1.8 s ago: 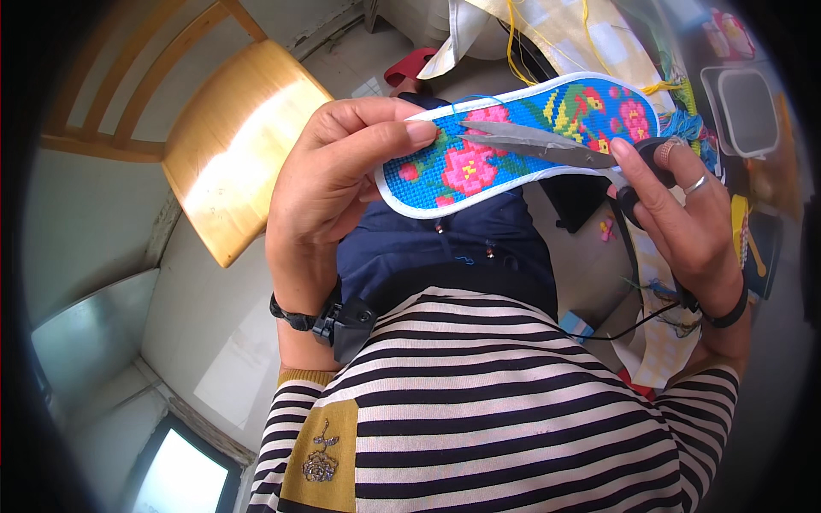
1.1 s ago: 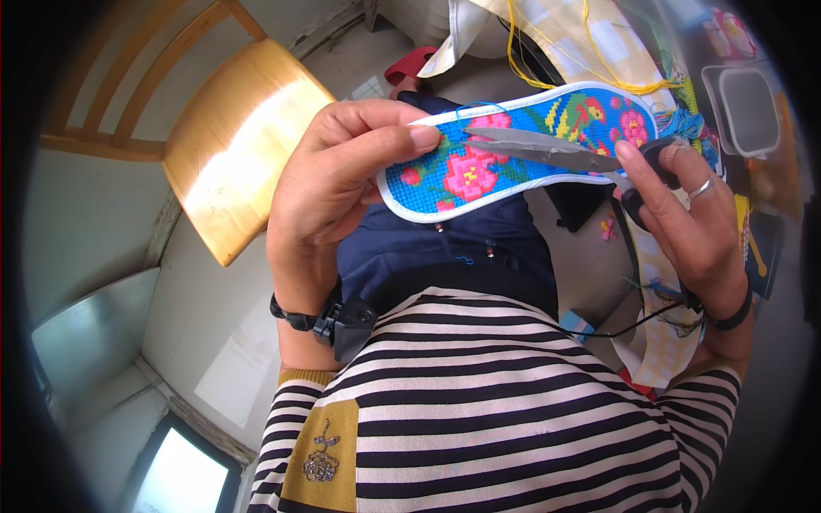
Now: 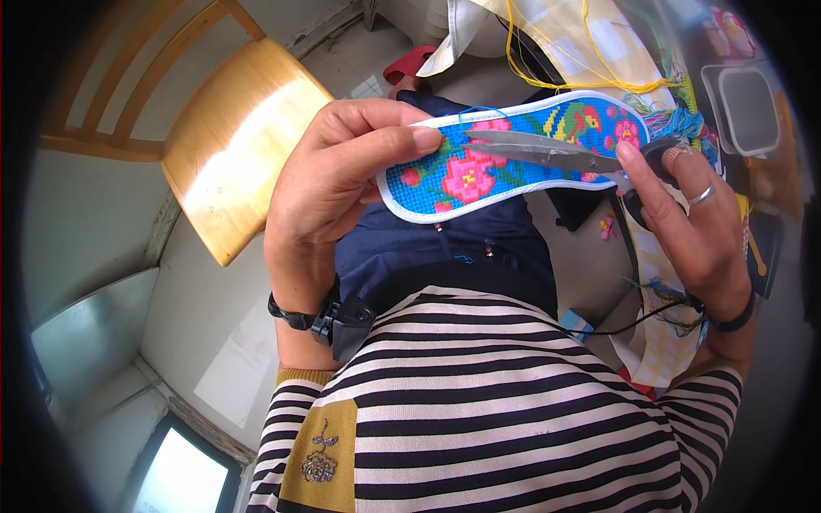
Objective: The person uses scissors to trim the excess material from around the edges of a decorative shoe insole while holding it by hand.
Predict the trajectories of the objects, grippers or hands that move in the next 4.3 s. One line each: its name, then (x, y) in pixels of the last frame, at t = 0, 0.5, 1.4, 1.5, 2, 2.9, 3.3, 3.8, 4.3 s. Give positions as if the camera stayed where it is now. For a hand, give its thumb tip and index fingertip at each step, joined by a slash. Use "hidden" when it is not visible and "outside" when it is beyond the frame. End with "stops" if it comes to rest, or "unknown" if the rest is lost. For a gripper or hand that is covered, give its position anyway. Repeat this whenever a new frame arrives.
blue floral embroidered insole: (517, 153) (511, 143) (518, 146) (516, 146) (510, 137) (507, 72) (518, 78) (507, 67) (503, 62)
black-handled scissors: (593, 162) (575, 159) (585, 168) (585, 168) (565, 167) (583, 159) (601, 111) (593, 115) (567, 159)
left hand: (427, 127)/(443, 128) (407, 124)/(428, 123) (416, 128)/(432, 125) (417, 128)/(434, 127) (402, 114)/(422, 120) (414, 107)/(429, 98) (419, 114)/(431, 101) (422, 122)/(432, 102) (424, 120)/(433, 97)
right hand: (652, 193)/(628, 142) (632, 205)/(612, 149) (647, 206)/(620, 154) (648, 206)/(621, 155) (618, 213)/(597, 160) (622, 207)/(615, 152) (621, 181)/(627, 118) (628, 189)/(627, 124) (602, 216)/(602, 154)

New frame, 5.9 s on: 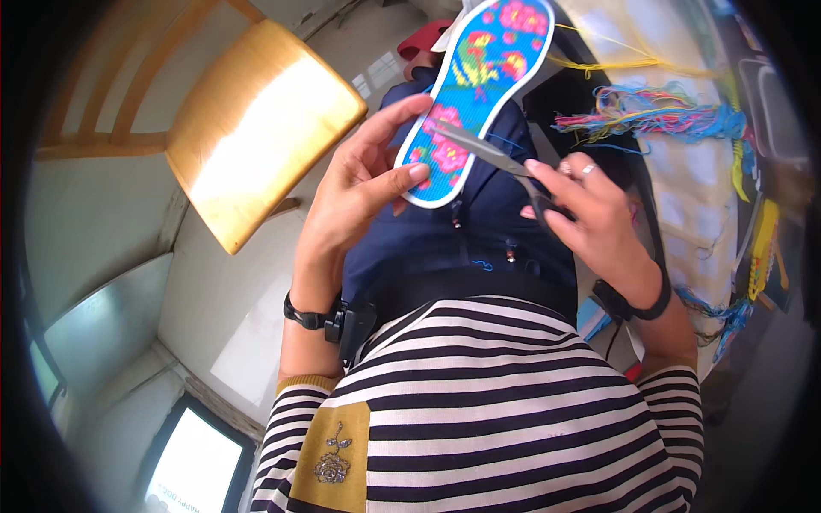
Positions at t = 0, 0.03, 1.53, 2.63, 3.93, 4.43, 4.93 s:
blue floral embroidered insole: (467, 100) (460, 113) (410, 165) (441, 128) (480, 154) (491, 141) (488, 131)
black-handled scissors: (517, 168) (502, 172) (429, 195) (503, 191) (523, 191) (519, 167) (537, 187)
needle with short thread: hidden hidden (321, 155) (319, 116) stops
left hand: (433, 168)/(424, 104) (421, 175)/(415, 119) (308, 145)/(303, 135) (391, 182)/(394, 169) (405, 184)/(417, 175) (409, 176)/(421, 171) (411, 167)/(421, 163)
right hand: (543, 212)/(536, 166) (530, 212)/(521, 170) (463, 207)/(445, 188) (540, 225)/(522, 183) (569, 207)/(546, 176) (545, 227)/(535, 174) (583, 213)/(561, 176)

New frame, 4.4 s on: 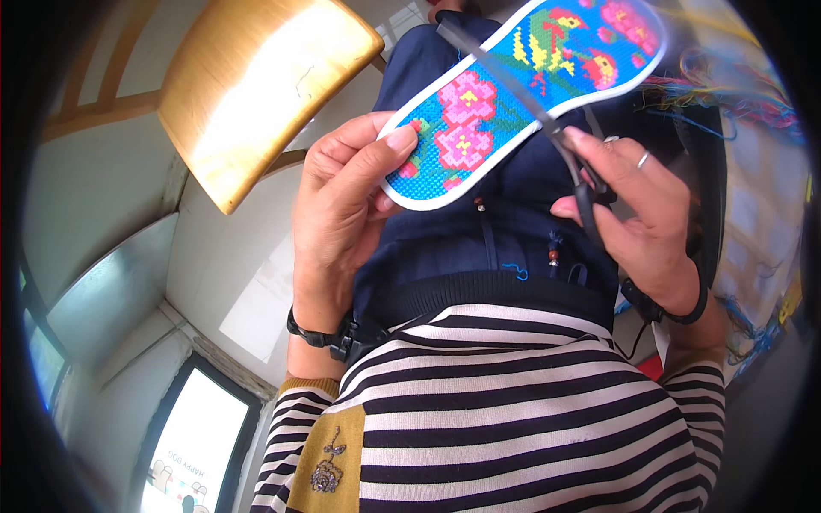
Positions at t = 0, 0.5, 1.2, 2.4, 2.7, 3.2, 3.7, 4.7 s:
blue floral embroidered insole: (513, 90) (510, 76) (534, 76) (537, 76) (545, 77) (540, 112) (564, 82) (532, 65)
black-handled scissors: (549, 126) (569, 154) (586, 124) (606, 141) (617, 137) (615, 141) (662, 80) (605, 101)
left hand: (398, 130)/(418, 123) (401, 118)/(417, 113) (430, 129)/(443, 112) (432, 114)/(446, 107) (445, 111)/(455, 100) (443, 135)/(450, 113) (438, 114)/(455, 98) (413, 100)/(427, 80)
right hand: (576, 204)/(569, 137) (623, 194)/(604, 145) (614, 205)/(612, 134) (671, 189)/(653, 126) (679, 176)/(660, 115) (675, 172)/(659, 117) (647, 180)/(656, 87) (671, 141)/(646, 75)

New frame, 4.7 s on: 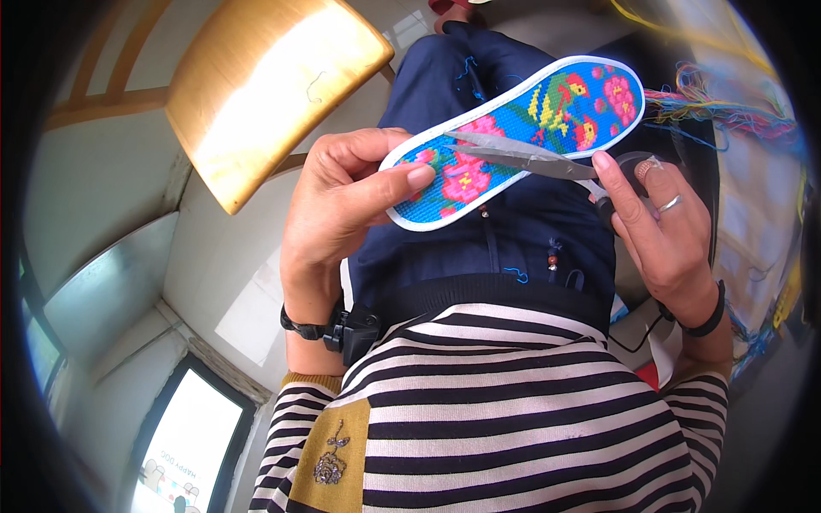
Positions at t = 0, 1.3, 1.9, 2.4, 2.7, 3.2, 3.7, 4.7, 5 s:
blue floral embroidered insole: (516, 139) (514, 127) (499, 125) (482, 108) (475, 113) (470, 119) (468, 125) (472, 113) (453, 87)
black-handled scissors: (571, 169) (532, 161) (554, 150) (557, 124) (544, 136) (544, 136) (537, 135) (513, 137) (537, 124)
left hand: (422, 174)/(431, 150) (418, 161)/(432, 160) (407, 147)/(425, 138) (396, 129)/(413, 120) (392, 136)/(402, 119) (390, 143)/(399, 117) (383, 145)/(397, 117) (381, 146)/(403, 122) (380, 141)/(393, 117)
right hand: (626, 198)/(605, 154) (583, 204)/(567, 149) (614, 185)/(587, 136) (623, 170)/(593, 110) (609, 166)/(575, 121) (616, 177)/(578, 119) (602, 165)/(569, 116) (569, 178)/(544, 125) (593, 182)/(569, 114)

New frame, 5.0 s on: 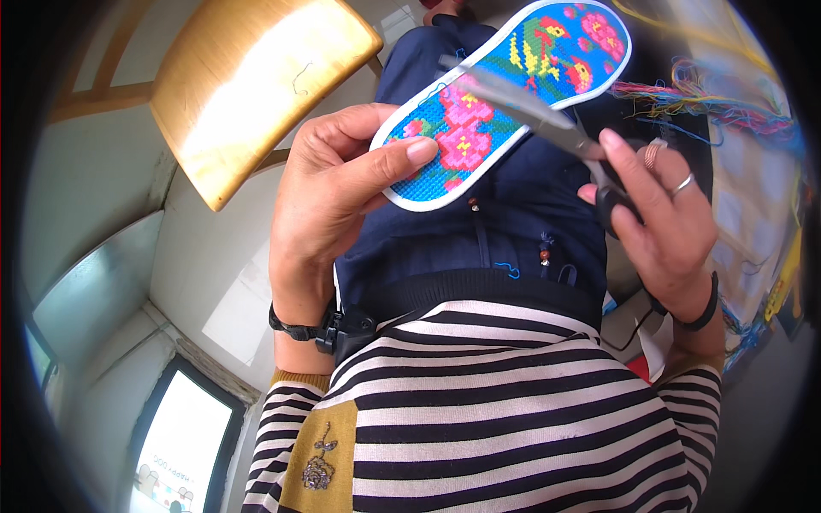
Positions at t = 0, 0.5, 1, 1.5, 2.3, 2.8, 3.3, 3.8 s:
blue floral embroidered insole: (503, 97) (505, 99) (508, 102) (505, 116) (504, 130) (505, 116) (509, 115) (471, 75)
black-handled scissors: (575, 141) (569, 149) (568, 147) (569, 146) (565, 143) (555, 150) (559, 133) (608, 92)
left hand: (425, 148)/(433, 121) (421, 147)/(429, 119) (412, 149)/(424, 116) (400, 144)/(420, 115) (393, 146)/(416, 123) (399, 146)/(419, 125) (405, 148)/(427, 122) (391, 155)/(402, 96)
right hand: (621, 200)/(613, 137) (627, 182)/(605, 138) (630, 181)/(606, 138) (631, 182)/(609, 130) (636, 180)/(604, 127) (617, 184)/(593, 134) (594, 199)/(584, 136) (629, 168)/(628, 107)

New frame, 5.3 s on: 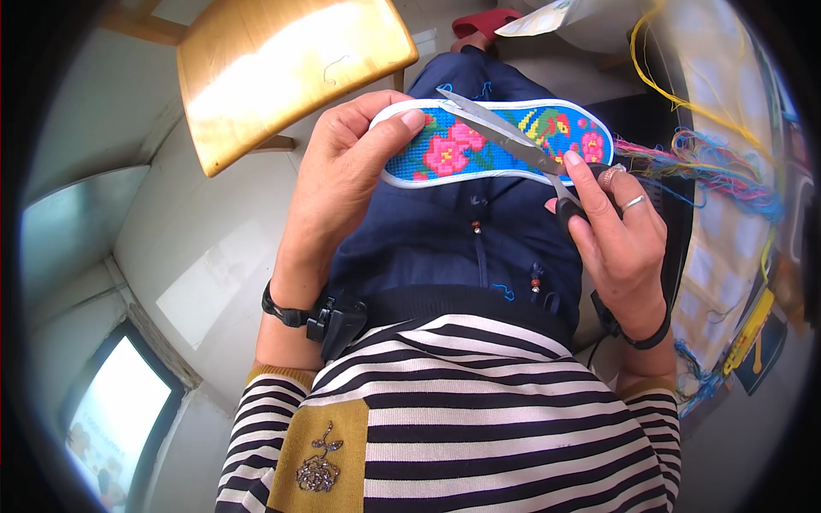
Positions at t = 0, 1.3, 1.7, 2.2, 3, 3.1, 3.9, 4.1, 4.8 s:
left hand: (418, 112)/(433, 115) (410, 112)/(428, 111) (409, 115)/(427, 113) (408, 117)/(427, 115) (412, 112)/(431, 115) (410, 107)/(429, 111) (404, 94)/(415, 98) (406, 97)/(420, 100) (409, 102)/(426, 104)
right hand: (580, 213)/(574, 158) (592, 222)/(586, 156) (593, 221)/(588, 156) (595, 222)/(586, 156) (588, 217)/(576, 161) (583, 218)/(574, 163) (568, 220)/(570, 161) (579, 219)/(577, 161) (592, 223)/(586, 161)

